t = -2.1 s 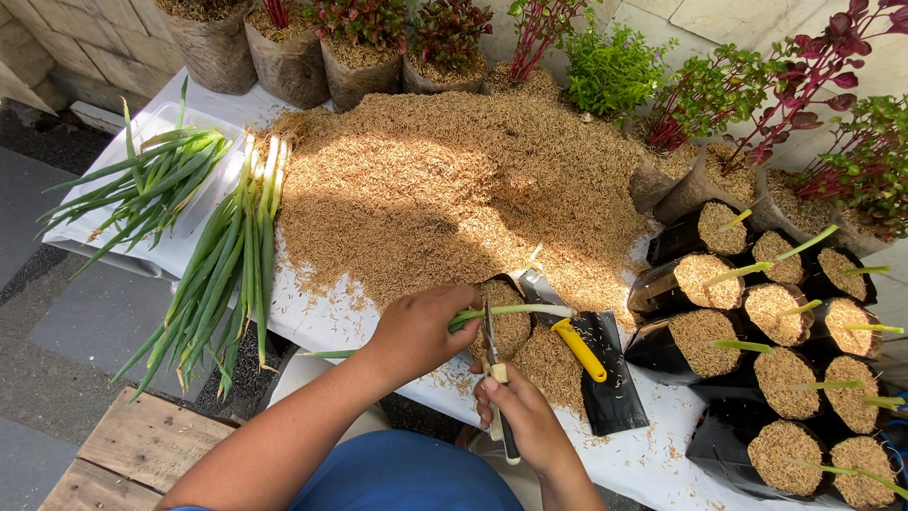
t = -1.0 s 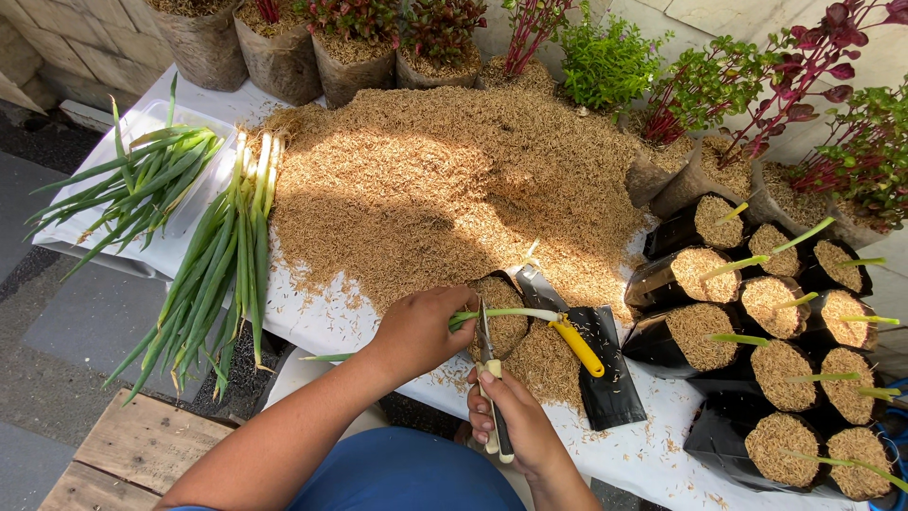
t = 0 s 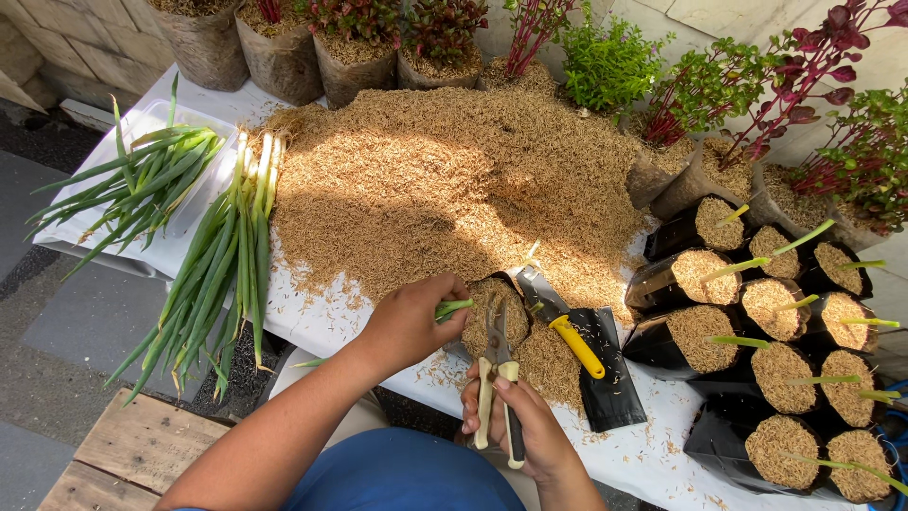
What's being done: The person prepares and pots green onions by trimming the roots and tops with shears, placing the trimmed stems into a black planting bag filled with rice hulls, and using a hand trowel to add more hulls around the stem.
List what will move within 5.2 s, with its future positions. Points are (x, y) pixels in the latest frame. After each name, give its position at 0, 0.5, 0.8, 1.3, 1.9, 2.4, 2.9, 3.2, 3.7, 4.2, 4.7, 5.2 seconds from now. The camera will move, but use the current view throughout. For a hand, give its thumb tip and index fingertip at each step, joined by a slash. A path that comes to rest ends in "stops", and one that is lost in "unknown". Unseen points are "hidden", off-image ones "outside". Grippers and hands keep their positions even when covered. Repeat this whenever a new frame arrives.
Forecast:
pruning shears with cream and black handles: (499, 372) (486, 355) (428, 313) (302, 255) (342, 298) (459, 343) (628, 331) (608, 303) (597, 298) (613, 313) stops
green onion stem with white base: (536, 307) (536, 307) (536, 307) (536, 307) (536, 307) (536, 307) (536, 307) (536, 307) (536, 307) (568, 286) (580, 286) (596, 285)
green onion leafy top: (444, 309) (428, 326) (379, 315) (179, 230) (167, 151) hidden hidden hidden hidden hidden hidden hidden
left hand: (464, 316)/(461, 302) (453, 342)/(439, 311) (390, 339)/(390, 279) (185, 254)/(176, 208) (214, 195)/(212, 151) (340, 333)/(347, 302) (532, 347)/(541, 327) (528, 355)/(531, 336) (473, 336)/(484, 322) (481, 338)/(490, 326) (481, 347)/(489, 336) (488, 356)/(498, 339)
right hand: (497, 378)/(469, 373) (486, 391)/(456, 335) (449, 332)/(436, 285) (335, 280)/(327, 239) (354, 316)/(342, 298) (452, 365)/(431, 323) (606, 348)/(638, 315) (588, 321)/(624, 303) (590, 313)/(605, 292) (536, 304)/(531, 303) (536, 298)/(538, 296) (583, 297)/(586, 281)

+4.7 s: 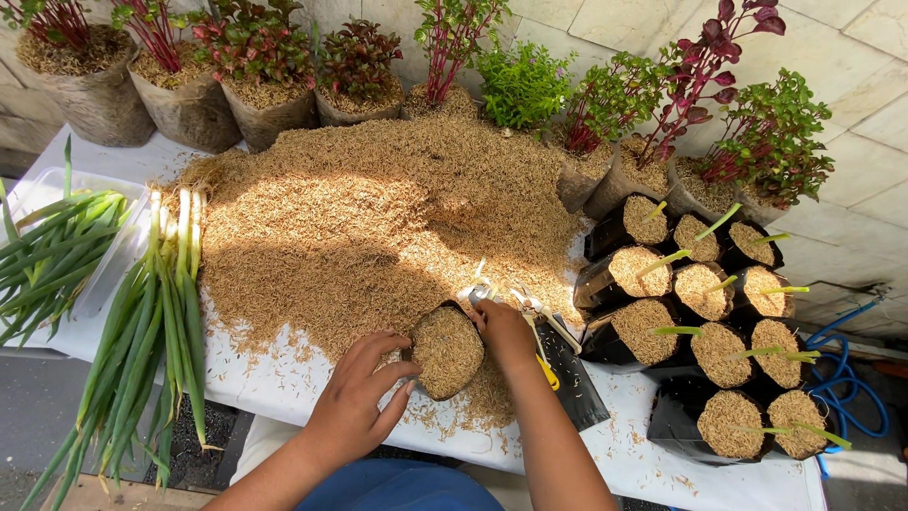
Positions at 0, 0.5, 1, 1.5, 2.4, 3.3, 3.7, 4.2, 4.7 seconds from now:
green onion stem with white base: (507, 300) (517, 297) (484, 333) (480, 334) stops
left hand: (410, 384)/(417, 372) (420, 391)/(427, 373) (442, 403)/(435, 363) (424, 328)/(431, 309) (447, 387)/(435, 352) (439, 403)/(441, 352) (442, 408)/(437, 356) (441, 406)/(436, 361) (437, 404)/(432, 364)
right hand: (473, 315)/(476, 312) (513, 311)/(515, 294) (478, 335)/(473, 324) (476, 332)/(469, 322) (466, 342)/(459, 334) stops

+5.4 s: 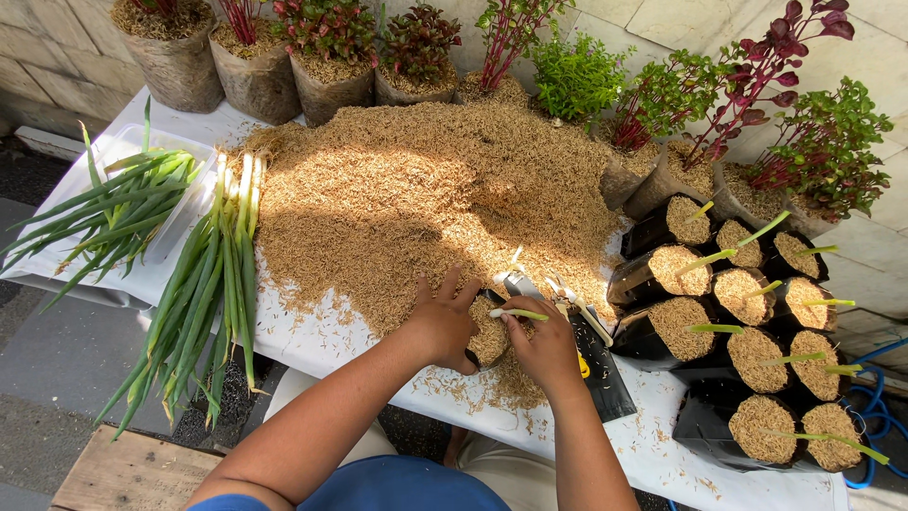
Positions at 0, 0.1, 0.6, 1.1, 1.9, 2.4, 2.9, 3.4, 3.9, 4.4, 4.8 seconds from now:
hand trowel with yellow handle: (522, 285) (522, 285) (522, 285) (522, 285) (522, 285) (522, 285) (522, 285) (553, 322) (552, 318) (628, 366) (626, 432)
green onion stem with white base: (518, 312) (519, 312) (514, 319) (495, 328) (491, 312) (495, 318) (489, 316) stops
left hand: (470, 373)/(468, 338) (471, 370)/(469, 336) (453, 372)/(464, 332) (459, 367)/(467, 330) (464, 339)/(459, 327) (476, 340)/(479, 323) (485, 322)/(483, 310) (479, 323)/(476, 315) (479, 321)/(475, 312) (483, 326)/(480, 312) (481, 318)/(476, 306)
right hand: (507, 312)/(503, 305) (509, 312)/(505, 305) (501, 320)/(494, 310) (492, 334)/(482, 325) (492, 325)/(487, 311) (493, 328)/(488, 316) (513, 353)/(501, 343) (538, 330)/(537, 311) (560, 354)/(569, 336) (641, 401)/(657, 395) (637, 467)/(652, 468)

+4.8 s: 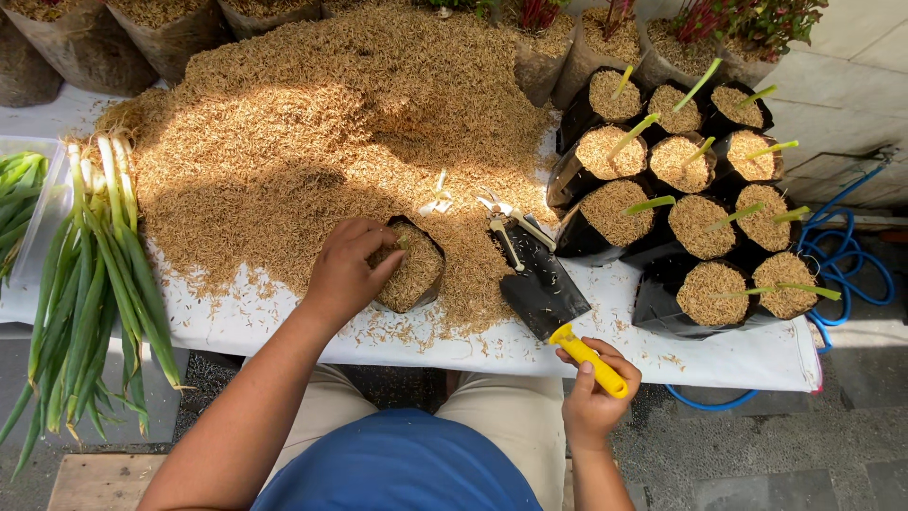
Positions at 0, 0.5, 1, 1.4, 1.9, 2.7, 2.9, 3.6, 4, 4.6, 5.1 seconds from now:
hand trowel with yellow handle: (560, 334) (555, 383) (506, 310) (504, 261) (489, 267) (511, 298) (484, 255) (533, 267) (477, 287) (504, 272) (518, 277)
left hand: (404, 256)/(395, 245) (408, 252)/(399, 241) (406, 256)/(397, 245) (399, 259)/(393, 249) (401, 264)/(399, 251) (406, 262)/(399, 249) (402, 265)/(397, 253) (390, 271)/(375, 275) (400, 326)/(400, 297) (418, 317)/(409, 287) (409, 307)/(402, 280)
right hand: (591, 363)/(607, 360) (563, 420)/(574, 414) (513, 337)/(517, 319) (527, 284)/(536, 275) (521, 289)/(541, 279) (541, 311)/(552, 310) (509, 270)/(522, 266) (583, 274)/(596, 267) (524, 284)/(540, 273) (547, 284)/(571, 278) (548, 290)/(562, 286)

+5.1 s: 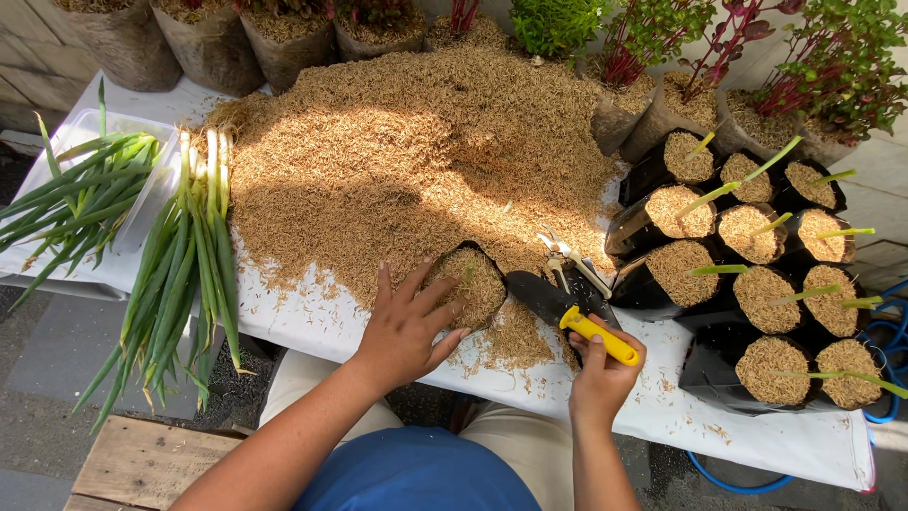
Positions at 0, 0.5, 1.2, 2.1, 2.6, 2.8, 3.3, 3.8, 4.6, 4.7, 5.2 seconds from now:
hand trowel with yellow handle: (570, 318) (517, 267) (590, 315) (564, 301) (560, 298) (528, 273) (540, 257) (585, 298) (573, 327) (564, 328) (583, 318)
left hand: (467, 331)/(465, 304) (450, 306)/(449, 294) (457, 291)/(448, 277) (452, 298)/(459, 273) (452, 294)/(456, 276) (452, 294)/(455, 277) (449, 290)/(452, 285) (478, 332)/(474, 308) (448, 301)/(443, 295) (453, 295)/(443, 286) (447, 304)/(448, 281)
right hand: (599, 336)/(614, 335) (541, 281)/(552, 279) (643, 331)/(650, 328) (603, 326)/(627, 322) (586, 318)/(602, 313) (551, 290)/(565, 288) (575, 275)/(582, 273) (640, 316)/(653, 307) (628, 337)/(653, 335) (619, 336)/(641, 332) (612, 339)/(629, 338)

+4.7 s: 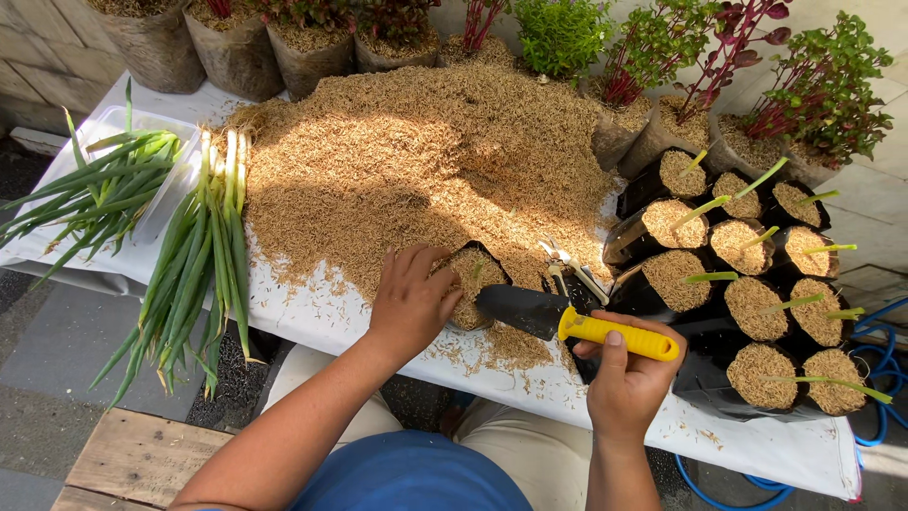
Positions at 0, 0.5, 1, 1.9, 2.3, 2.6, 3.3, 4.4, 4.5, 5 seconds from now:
hand trowel with yellow handle: (566, 322) (582, 320) (520, 261) (575, 276) (561, 272) (581, 286) (573, 314) (564, 296) (566, 296) (586, 306)
left hand: (459, 293)/(450, 283) (454, 300)/(456, 277) (448, 303)/(453, 278) (471, 276)/(466, 261) (458, 273)/(465, 255) (455, 284)/(457, 270) (476, 315)/(472, 296) (470, 317)/(470, 291) (471, 317)/(471, 292) (462, 321)/(459, 285)
right hand: (618, 330)/(639, 327) (610, 340)/(626, 340) (542, 276)/(553, 274) (624, 286)/(637, 280) (610, 279)/(624, 271) (635, 294)/(650, 287) (627, 316)/(649, 315) (613, 315)/(627, 316) (613, 315)/(628, 314) (635, 322)/(648, 317)

